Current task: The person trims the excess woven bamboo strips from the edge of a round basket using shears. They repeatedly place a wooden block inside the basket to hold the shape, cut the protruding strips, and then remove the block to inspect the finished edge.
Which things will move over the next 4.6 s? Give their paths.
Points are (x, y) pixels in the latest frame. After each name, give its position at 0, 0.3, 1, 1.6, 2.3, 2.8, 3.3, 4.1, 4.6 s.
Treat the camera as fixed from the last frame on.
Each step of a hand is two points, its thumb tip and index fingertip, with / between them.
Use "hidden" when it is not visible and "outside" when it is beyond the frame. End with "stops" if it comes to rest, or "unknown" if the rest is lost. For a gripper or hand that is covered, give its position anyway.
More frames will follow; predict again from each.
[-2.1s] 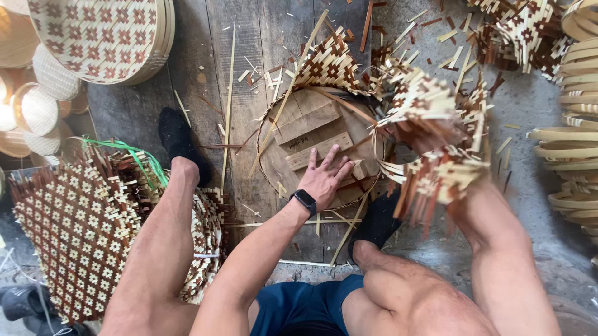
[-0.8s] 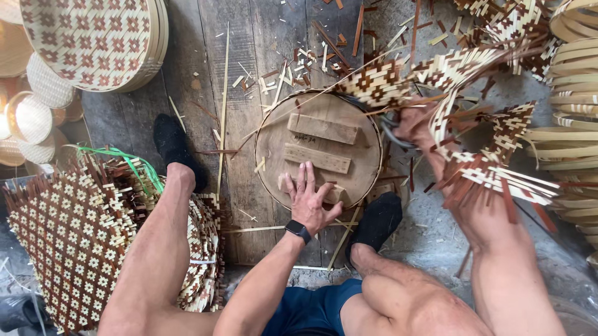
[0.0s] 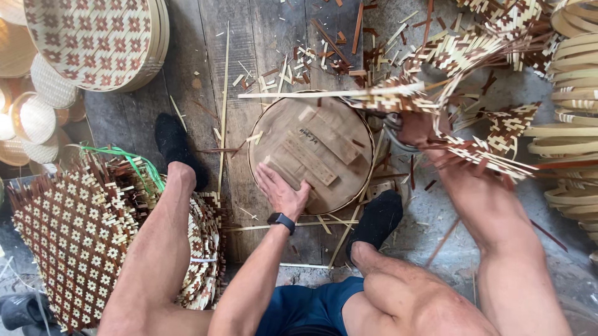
woven bamboo offcut: (458, 84) (451, 88) (454, 68) (519, 16) (485, 6) stops
metal shears: (385, 118) (375, 122) (408, 103) (520, 77) (447, 126) (419, 145) (427, 144) stops
long pale bamboo strip: (313, 94) (316, 103) (285, 141) (285, 141) (285, 141) (282, 146) (301, 3) hidden hidden
left hand: (304, 182)/(259, 164) (304, 182)/(262, 160) (300, 184)/(263, 152) (302, 182)/(263, 151) (302, 181)/(264, 150) (271, 138)/(276, 107) (278, 44)/(279, 40) (322, 97)/(321, 87) (267, 122)/(263, 117)
right hand: (399, 125)/(402, 120) (395, 132)/(398, 126) (415, 108)/(425, 114) (474, 111)/(507, 116) (504, 43)/(541, 23) (421, 165)/(434, 157) (382, 148)/(386, 143) (363, 131)/(368, 130) (394, 146)/(399, 138)

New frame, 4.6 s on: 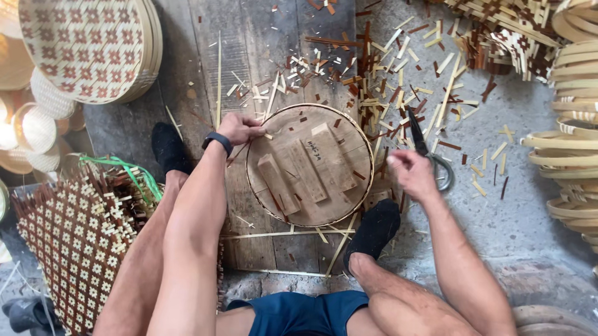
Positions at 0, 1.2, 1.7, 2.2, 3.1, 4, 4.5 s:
round wooden block with handles: (310, 165) (321, 137) (322, 140) (293, 136) (384, 198) hidden hidden
round patterned bamboo basket: (310, 165) (320, 139) (320, 143) (273, 157) (244, 127) (324, 150) (308, 145)
left hand: (263, 131)/(259, 125) (299, 200)/(295, 201) (297, 196)/(289, 197) (257, 207)/(242, 194) (147, 140)/(174, 142) (289, 147)/(271, 131) (347, 213)/(349, 194)
right hand: (392, 160)/(398, 151) (374, 177)/(378, 172) (371, 177)/(381, 168) (274, 174)/(292, 150) (411, 206)/(385, 171) (352, 230)/(350, 233) (405, 193)/(401, 196)

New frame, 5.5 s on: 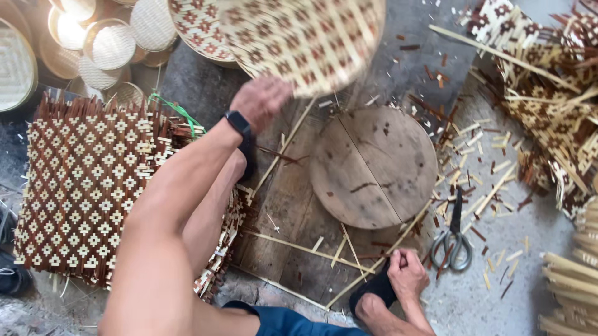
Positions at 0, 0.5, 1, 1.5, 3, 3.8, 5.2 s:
round patterned bamboo basket: (301, 33) outside outside (245, 18) stops
square brown and cream woven mat: (86, 189) (86, 189) (86, 189) (84, 177) (369, 137) (374, 176) (380, 164)
left hand: (276, 99)/(289, 88) (244, 56)/(251, 42) (241, 54)/(248, 40) (171, 176)/(146, 155) (408, 181)/(391, 187) (305, 160)/(300, 148) (342, 228)/(371, 190)
right hand: (397, 252)/(399, 254) (394, 249)/(397, 250) (395, 247)/(398, 248) (398, 211)/(388, 219) (472, 274)/(432, 215) (426, 209)/(433, 201) (540, 247)/(565, 249)

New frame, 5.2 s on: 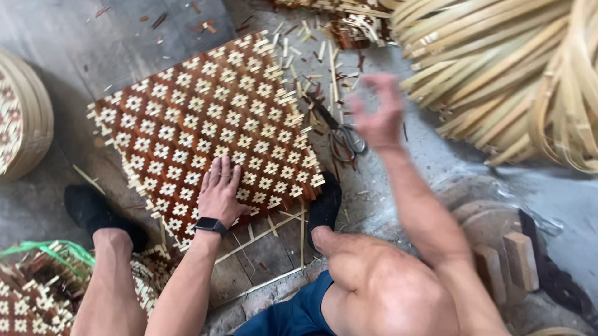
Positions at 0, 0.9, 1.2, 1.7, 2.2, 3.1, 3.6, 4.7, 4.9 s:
bamboo hoop: hidden outside outside (423, 73) (275, 195) (308, 214) (303, 210) (319, 199) (316, 185)
left hand: (249, 211)/(238, 164) (252, 205)/(239, 158) (251, 185)/(233, 155) (161, 131)/(144, 81) (175, 186)/(207, 182) (194, 212)/(211, 219) (187, 212)/(206, 230) (210, 196)/(228, 213) (223, 201)/(237, 219)
right hand: (357, 96)/(368, 82) outside outside outside (297, 160)/(301, 78) (196, 224)/(234, 184) (209, 174)/(255, 151) (225, 173)/(272, 151) (238, 173)/(278, 139)

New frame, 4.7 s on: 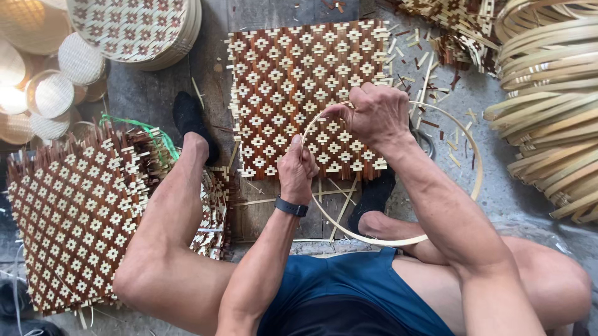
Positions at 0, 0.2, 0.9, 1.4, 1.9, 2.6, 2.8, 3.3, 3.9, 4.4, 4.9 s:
bamboo hoop: (392, 173) (394, 159) (391, 171) (387, 184) (384, 182) (390, 173) (383, 154) (383, 147) (372, 135) (330, 88) (324, 102)
left hand: (296, 139)/(304, 159) (304, 148)/(309, 167) (307, 142)/(309, 163) (290, 128)/(321, 161) (295, 129)/(319, 161) (309, 110)/(314, 133) (306, 113)/(311, 136) (298, 117)/(305, 142) (283, 118)/(290, 141) (232, 90)/(256, 91) (234, 104)/(248, 112)
right hand: (326, 117)/(367, 117) (336, 121)/(378, 108) (323, 139)/(358, 123) (311, 148)/(340, 141) (312, 151)/(342, 136) (324, 115)/(365, 115) (337, 110)/(375, 105) (373, 76)/(404, 88) (415, 55)/(425, 71) (355, 163)/(351, 157) (412, 83)/(391, 94)

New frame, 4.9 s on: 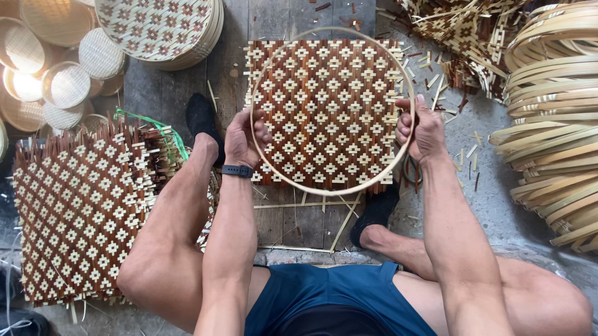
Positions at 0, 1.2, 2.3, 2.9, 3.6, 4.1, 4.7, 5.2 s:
bamboo hoop: (333, 110) (337, 151) (333, 153) (332, 152) (333, 115) (319, 115) (318, 121) (319, 122)
left hand: (246, 106)/(259, 115) (260, 116)/(261, 134) (259, 113)/(266, 130) (247, 111)/(254, 127) (240, 105)/(248, 119) (258, 117)/(255, 116) (262, 126)/(258, 124) (264, 126)/(260, 126)
right hand: (418, 97)/(397, 107) (400, 92)/(409, 116) (391, 104)/(382, 86) (392, 102)/(377, 94) (424, 80)/(416, 107) (377, 116)/(379, 102) (371, 122)/(373, 117) (372, 123)/(374, 120)

